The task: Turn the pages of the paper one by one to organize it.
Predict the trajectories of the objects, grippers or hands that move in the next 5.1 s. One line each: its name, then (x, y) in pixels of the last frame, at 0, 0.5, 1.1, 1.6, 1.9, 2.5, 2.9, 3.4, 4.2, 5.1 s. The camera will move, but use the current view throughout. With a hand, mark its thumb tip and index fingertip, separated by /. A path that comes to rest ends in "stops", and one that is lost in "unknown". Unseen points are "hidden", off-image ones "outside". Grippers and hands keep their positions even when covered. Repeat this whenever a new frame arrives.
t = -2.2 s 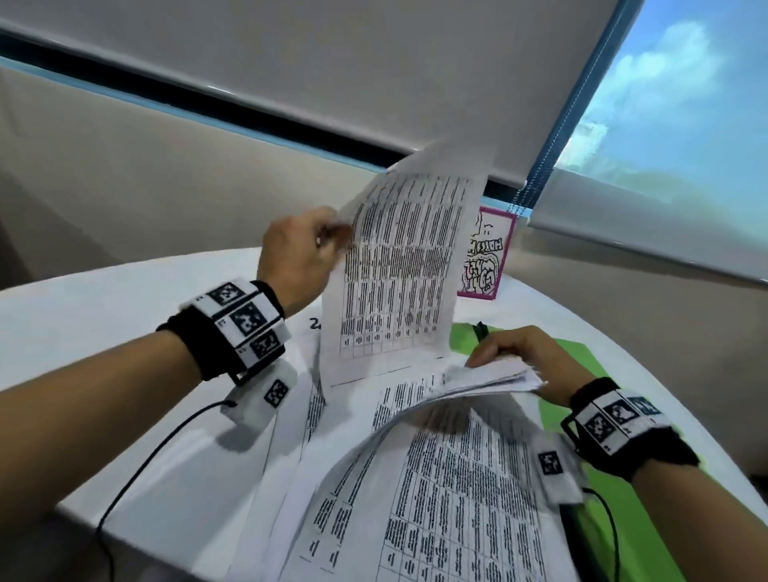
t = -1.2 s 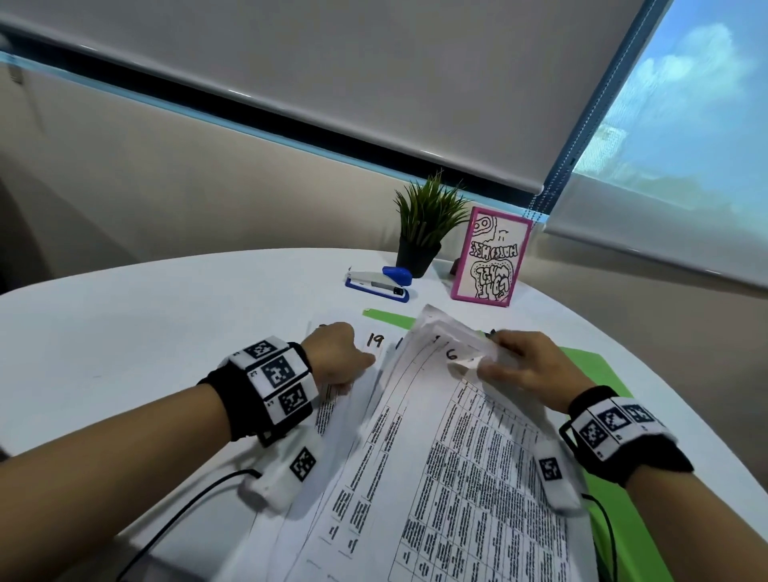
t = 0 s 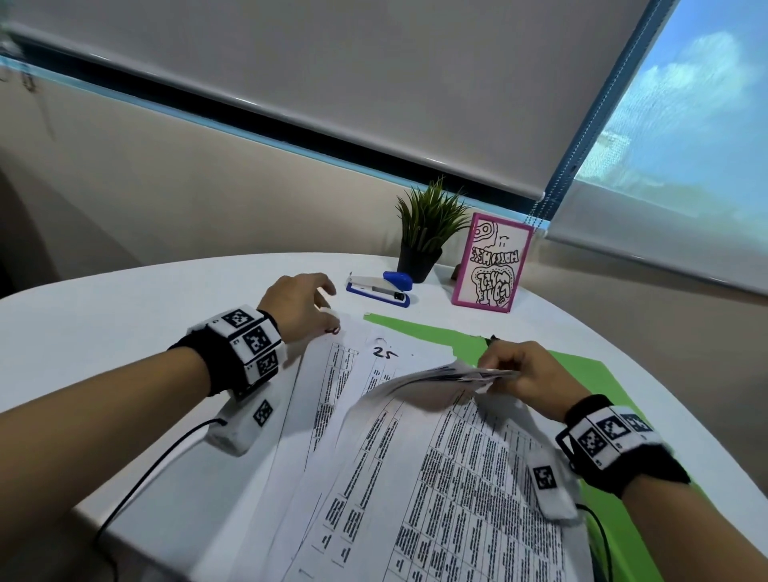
stack of printed papers: (438, 474) (434, 478) (434, 475) (431, 476) (433, 478) (439, 481) (429, 471) (422, 461) (423, 456) (424, 473)
printed sheet numbered 20: (322, 402) (333, 375) (320, 396) (339, 373) (344, 286) (419, 305) (405, 335) hidden hidden hidden
printed sheet numbered 5: hidden hidden hidden hidden (314, 429) (314, 429) (314, 429) (314, 429) (318, 403) (425, 209)
left hand: (338, 322)/(331, 301) (344, 280)/(328, 292) (333, 307)/(340, 292) (335, 363)/(313, 361) (289, 209)/(306, 204) (368, 274)/(370, 279) (365, 380)/(359, 384) (329, 327)/(326, 311) (348, 349)/(334, 352) (345, 100)/(339, 135)
right hand: (482, 388)/(482, 384) (480, 396)/(484, 389) (479, 395)/(481, 389) (477, 395)/(479, 391) (480, 392)/(481, 390) (503, 384)/(504, 382) (480, 369)/(475, 341) (455, 358)/(465, 358) (451, 371)/(454, 362) (496, 384)/(501, 383)

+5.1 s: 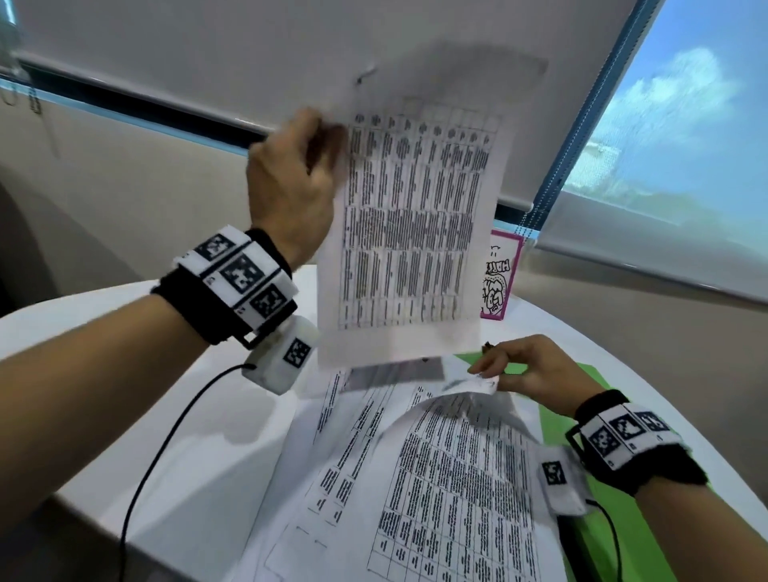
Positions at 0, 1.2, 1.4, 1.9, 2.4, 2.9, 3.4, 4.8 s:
stack of printed papers: (420, 474) (370, 469) (370, 469) (422, 473) (421, 467) (423, 470) (426, 473) (421, 465)
printed sheet numbered 19: hidden hidden hidden hidden (385, 358) (415, 356) hidden (433, 345)
printed sheet numbered 5: (410, 222) (459, 452) (460, 459) (454, 471) (454, 470) (456, 468) (460, 471) (447, 469)
left hand: (339, 124)/(334, 155) (426, 359)/(412, 390) (436, 380)/(412, 398) (392, 388)/(377, 372) (381, 413)/(403, 394) (393, 374)/(394, 369) (373, 383)/(363, 372) (429, 347)/(404, 362)
right hand: (488, 388)/(493, 386) (481, 351)/(480, 349) (473, 354)/(470, 338) (471, 385)/(481, 379) (466, 381)/(463, 359) (460, 387)/(467, 374) (472, 392)/(482, 386) (474, 383)/(486, 370)

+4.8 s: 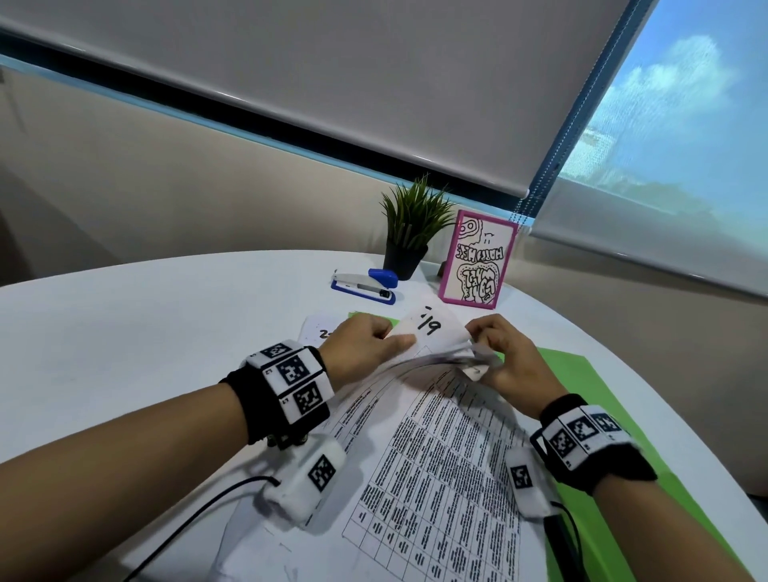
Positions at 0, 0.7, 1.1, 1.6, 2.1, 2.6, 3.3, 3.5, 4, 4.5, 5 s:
printed sheet numbered 22: (317, 334) (311, 371) (309, 365) (310, 389) (330, 245) (374, 237) (395, 338) (402, 321) (407, 352) hidden hidden
printed sheet numbered 24: hidden hidden hidden hidden (282, 413) (282, 413) hidden hidden hidden (309, 372) (316, 358)
left hand: (419, 338)/(392, 354) (321, 330)/(323, 313) (346, 304)/(334, 307) (324, 362)/(317, 372) (283, 150)/(289, 173) (317, 182)/(320, 209) (363, 342)/(363, 340) (363, 327)/(363, 319) (370, 305)/(361, 334) (321, 321)/(320, 316) (333, 283)/(323, 297)
right hand: (465, 375)/(477, 361) (464, 379)/(455, 370) (463, 381)/(457, 373) (458, 384)/(455, 375) (457, 384)/(457, 381) (463, 381)/(466, 378) (463, 367)/(468, 331) (465, 360)/(464, 314) (456, 375)/(469, 370) (464, 385)/(459, 380) (467, 382)/(462, 376)

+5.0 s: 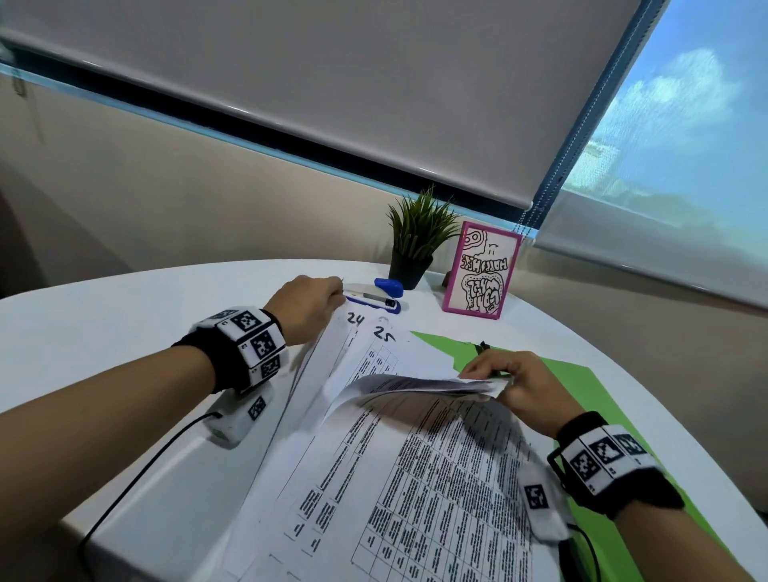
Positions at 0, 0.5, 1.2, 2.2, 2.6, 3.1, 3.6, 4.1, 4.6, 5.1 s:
stack of printed papers: (410, 478) (410, 477) (409, 481) (410, 481) (411, 482) (419, 467) (409, 461) (416, 467) stops
printed sheet numbered 24: (324, 366) (323, 370) (326, 296) (394, 329) (396, 314) (395, 346) hidden hidden hidden hidden
left hand: (341, 293)/(331, 306) (344, 307)/(332, 316) (290, 226)/(293, 236) (340, 278)/(336, 292) (347, 268)/(345, 281) (365, 371)/(353, 379) (382, 352)/(365, 359) (376, 344)/(371, 347) (391, 351)/(384, 355) (394, 348)/(390, 353)
right hand: (472, 391)/(467, 385) (476, 392)/(469, 387) (475, 396)/(469, 395) (492, 380)/(490, 376) (495, 379)/(489, 367) (472, 370)/(456, 356) (453, 360)/(454, 325) (456, 375)/(454, 359) (446, 386)/(447, 373) (455, 377)/(452, 351)

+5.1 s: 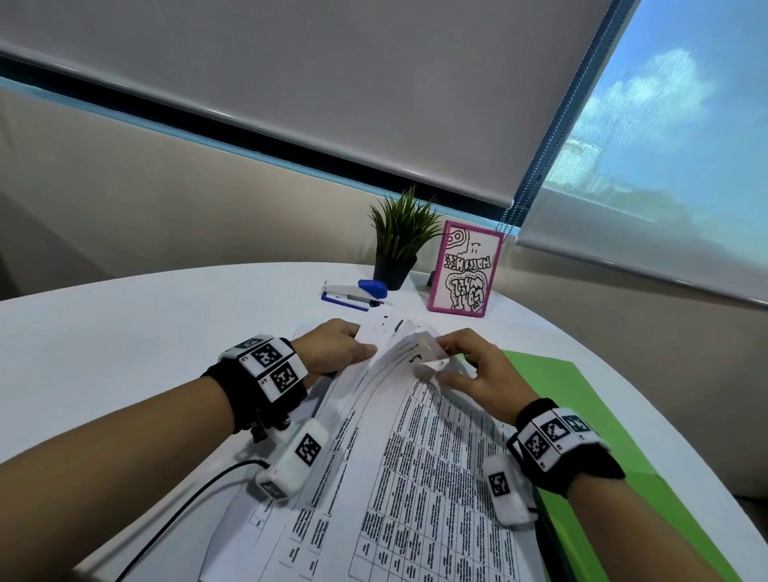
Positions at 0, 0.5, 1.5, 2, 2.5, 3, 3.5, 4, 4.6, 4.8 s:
stack of printed papers: (398, 468) (397, 468) (399, 477) (399, 479) (398, 480) (398, 480) (403, 485) (407, 483) stops
printed sheet numbered 5: (434, 474) (433, 477) (437, 482) (438, 485) (437, 487) (437, 488) (440, 490) stops
printed sheet numbered 14: hidden hidden (295, 386) (306, 369) (312, 376) (333, 236) (394, 271) (416, 348) hidden hidden
left hand: (377, 349)/(372, 354) (388, 334)/(375, 349) (305, 342)/(308, 334) (342, 305)/(333, 307) (318, 361)/(303, 367) (276, 128)/(291, 133) (325, 186)/(338, 188) (374, 326)/(371, 342) (362, 366)/(353, 383) (365, 390)/(358, 396)
right hand: (437, 376)/(434, 350) (432, 386)/(433, 375) (478, 388)/(457, 380) (481, 389)/(457, 382) (476, 391)/(455, 384) (477, 391)/(461, 391) (485, 392)/(469, 387) (482, 379)/(483, 378) (476, 391)/(466, 369) (464, 399)/(466, 391)

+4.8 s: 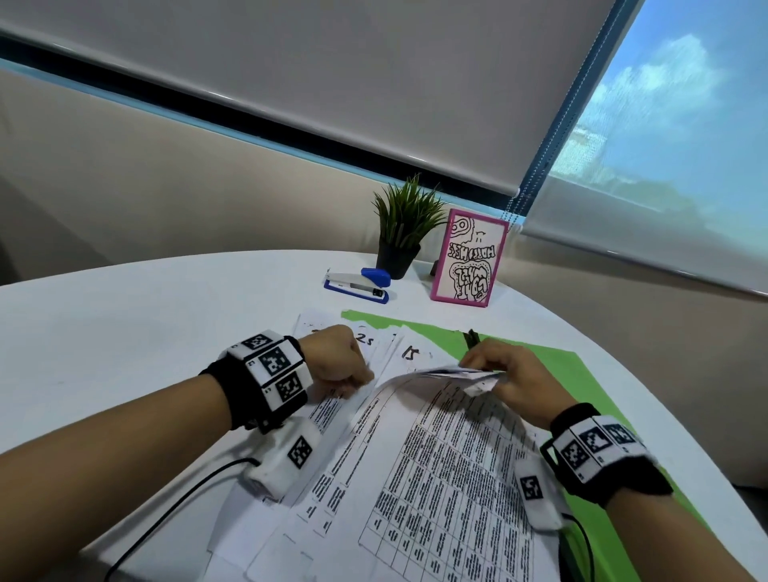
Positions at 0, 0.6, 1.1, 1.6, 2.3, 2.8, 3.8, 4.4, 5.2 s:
printed sheet numbered 22: hidden (397, 358) (397, 358) (414, 344) (424, 344) hidden hidden hidden hidden
printed sheet numbered 24: hidden hidden hidden hidden hidden (397, 348) (385, 358) stops
printed sheet numbered 23: (310, 326) (310, 326) (310, 326) (310, 326) (310, 326) (310, 326) (306, 361) (297, 365) (303, 209)
left hand: (368, 378)/(361, 383) (376, 388)/(378, 381) (357, 359)/(347, 367) (375, 381)/(359, 375) (397, 348)/(362, 360) (393, 362)/(369, 338) (335, 316)/(329, 309) (338, 322)/(323, 303) (223, 150)/(227, 159)
right hand: (468, 388)/(469, 379) (455, 385)/(462, 359) (457, 380)/(452, 365) (456, 389)/(457, 362) (458, 387)/(454, 340) (458, 383)/(452, 372) (467, 385)/(484, 357) (463, 386)/(461, 382) (474, 386)/(466, 382)

